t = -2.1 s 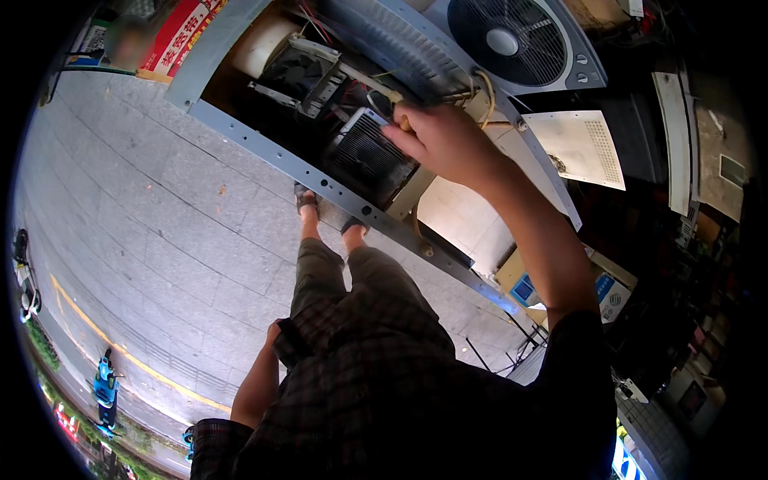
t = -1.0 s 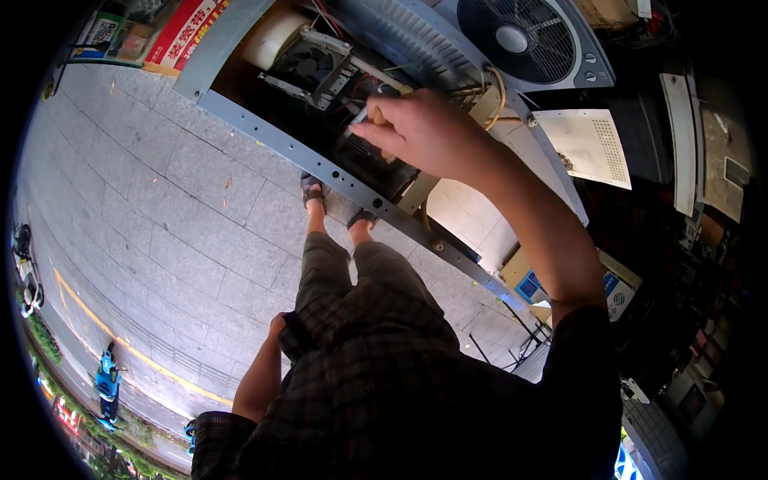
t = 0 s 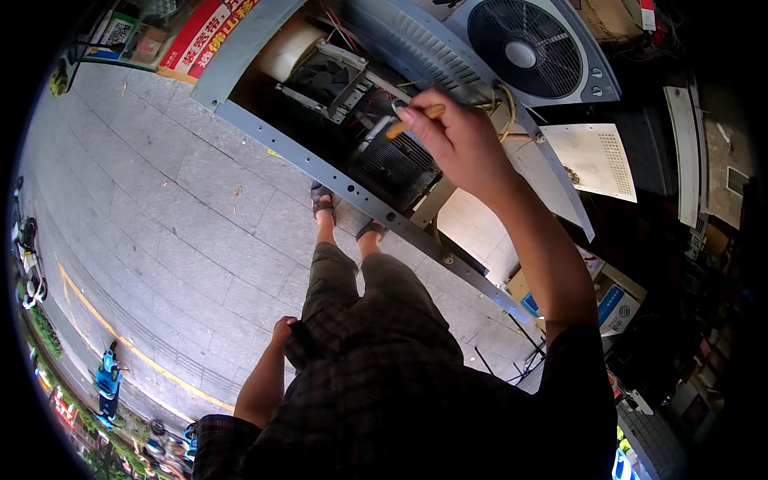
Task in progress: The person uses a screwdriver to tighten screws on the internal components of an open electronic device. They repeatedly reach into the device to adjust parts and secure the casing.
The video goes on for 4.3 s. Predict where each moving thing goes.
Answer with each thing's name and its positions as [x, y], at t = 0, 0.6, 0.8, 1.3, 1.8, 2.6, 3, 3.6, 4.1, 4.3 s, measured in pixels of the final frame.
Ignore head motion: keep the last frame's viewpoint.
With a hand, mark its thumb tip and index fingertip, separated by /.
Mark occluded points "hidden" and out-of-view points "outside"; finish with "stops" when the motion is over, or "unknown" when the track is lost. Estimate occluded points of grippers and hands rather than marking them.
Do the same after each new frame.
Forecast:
small wooden-handled brush: [404, 124] [409, 136] [393, 143] [413, 145] [427, 173] [393, 138] [373, 126] [367, 121] [365, 120] [367, 131]
right hand: [403, 122]/[414, 125] [408, 142]/[416, 132] [399, 151]/[402, 143] [421, 144]/[420, 136] [426, 171]/[432, 170] [378, 141]/[395, 137] [359, 140]/[381, 133] [354, 138]/[377, 131] [352, 141]/[376, 132] [355, 148]/[381, 139]

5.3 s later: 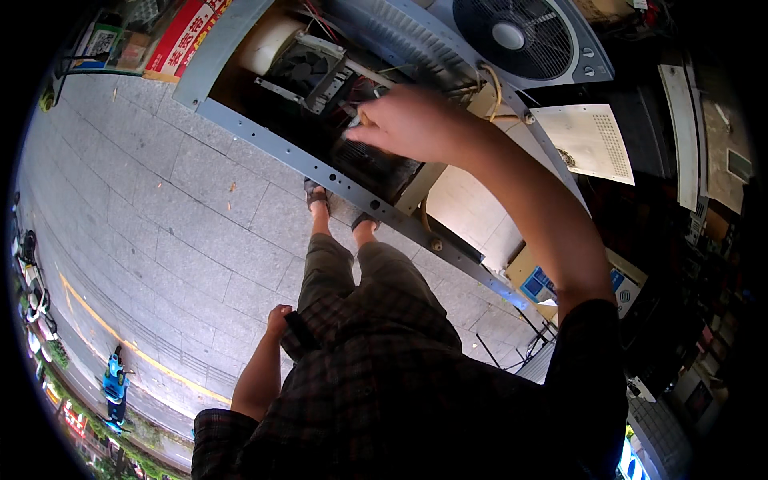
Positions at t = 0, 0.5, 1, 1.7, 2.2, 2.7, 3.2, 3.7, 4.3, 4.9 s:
small wooden-handled brush: [365, 121] [371, 112] [395, 99] [390, 98] [330, 119] [331, 113] [319, 132] [330, 130] hidden hidden
right hand: [355, 136]/[380, 129] [355, 117]/[380, 112] [372, 94]/[397, 100] [372, 82]/[390, 91] [312, 106]/[332, 102] [306, 102]/[333, 98] [309, 140]/[335, 133] [320, 147]/[343, 140] [359, 172]/[380, 162] [363, 152]/[386, 145]

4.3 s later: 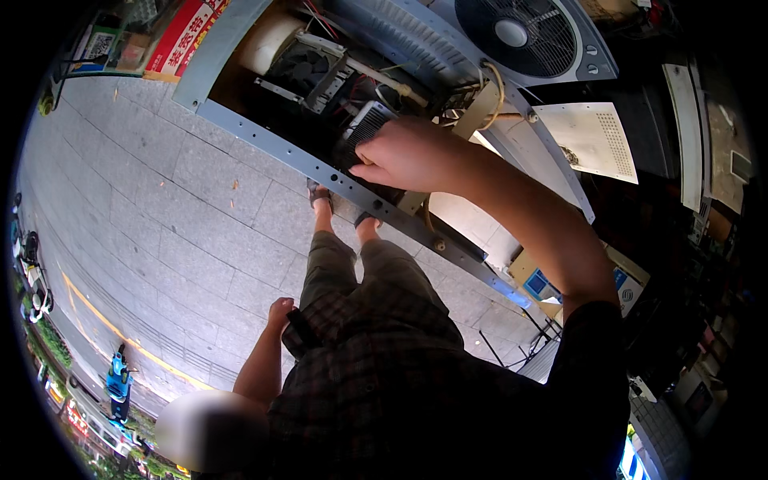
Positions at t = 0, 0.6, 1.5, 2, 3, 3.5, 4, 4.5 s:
small wooden-handled brush: hidden hidden [355, 126] [349, 121] [337, 109] [330, 104] [332, 102] [345, 108]
right hand: [360, 172]/[381, 162] [363, 151]/[387, 144] [348, 137]/[368, 127] [334, 134]/[357, 124] [328, 120]/[354, 114] [317, 121]/[340, 110] [318, 118]/[344, 105] [329, 122]/[351, 112]

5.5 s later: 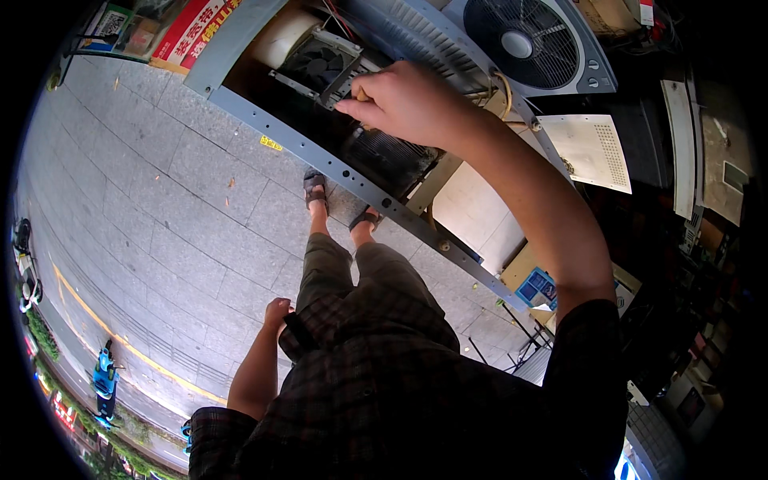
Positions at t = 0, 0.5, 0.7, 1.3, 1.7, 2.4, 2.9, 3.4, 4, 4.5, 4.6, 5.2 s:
small wooden-handled brush: [364, 108] [356, 104] [343, 92] [342, 96] [368, 128] [367, 115] [384, 119] [402, 131] [406, 139] [388, 114] [389, 121] [416, 132]
right hand: [345, 108]/[366, 104] [333, 96]/[360, 92] [330, 100]/[357, 93] [326, 104]/[351, 97] [335, 114]/[359, 105] [351, 123]/[376, 116] [369, 133]/[392, 130] [380, 139]/[402, 136] [390, 143]/[410, 138] [375, 129]/[402, 127] [372, 131]/[397, 127] [397, 140]/[418, 138]

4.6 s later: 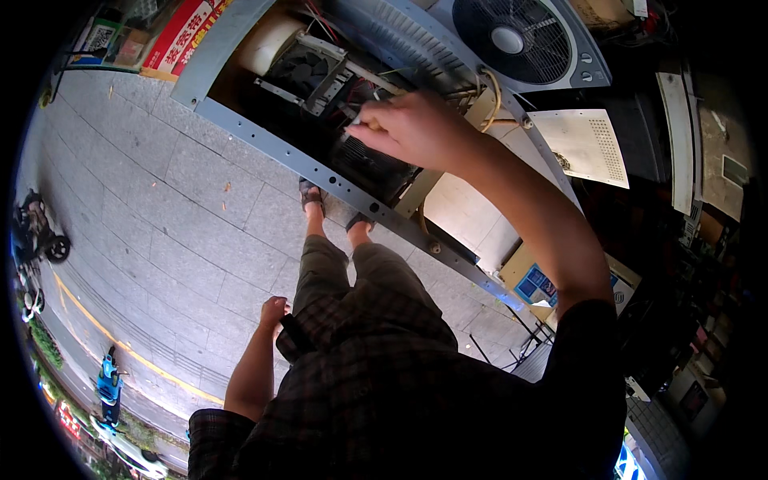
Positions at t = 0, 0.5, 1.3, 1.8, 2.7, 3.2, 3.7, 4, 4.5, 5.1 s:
small wooden-handled brush: [373, 125] [401, 134] [375, 132] [348, 108] [335, 112] [338, 110] [343, 123] [344, 117] [361, 134] [384, 146]
right hand: [356, 135]/[381, 130] [382, 143]/[404, 140] [362, 139]/[384, 134] [338, 122]/[364, 120] [323, 125]/[347, 118] [322, 122]/[346, 114] [329, 133]/[352, 124] [331, 131]/[355, 126] [348, 145]/[373, 139] [367, 155]/[391, 150]

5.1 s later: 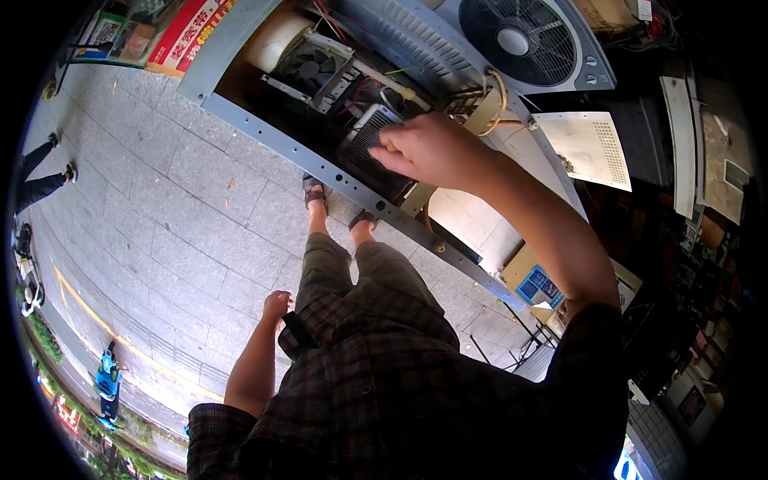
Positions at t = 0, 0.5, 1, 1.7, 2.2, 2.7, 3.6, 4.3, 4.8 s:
small wooden-handled brush: [390, 145] [439, 158] [350, 268] [132, 202] hidden hidden hidden hidden hidden
left hand: [286, 293]/[290, 294] [296, 264]/[301, 274] [365, 297]/[364, 272] [130, 209]/[135, 188] unknown
right hand: [373, 153]/[397, 149] [455, 169]/[455, 164] [377, 310]/[375, 288] [339, 282]/[342, 276] [173, 260]/[182, 247] [163, 247]/[176, 236] [184, 244]/[198, 240] [193, 247]/[209, 246] [187, 253]/[203, 251]

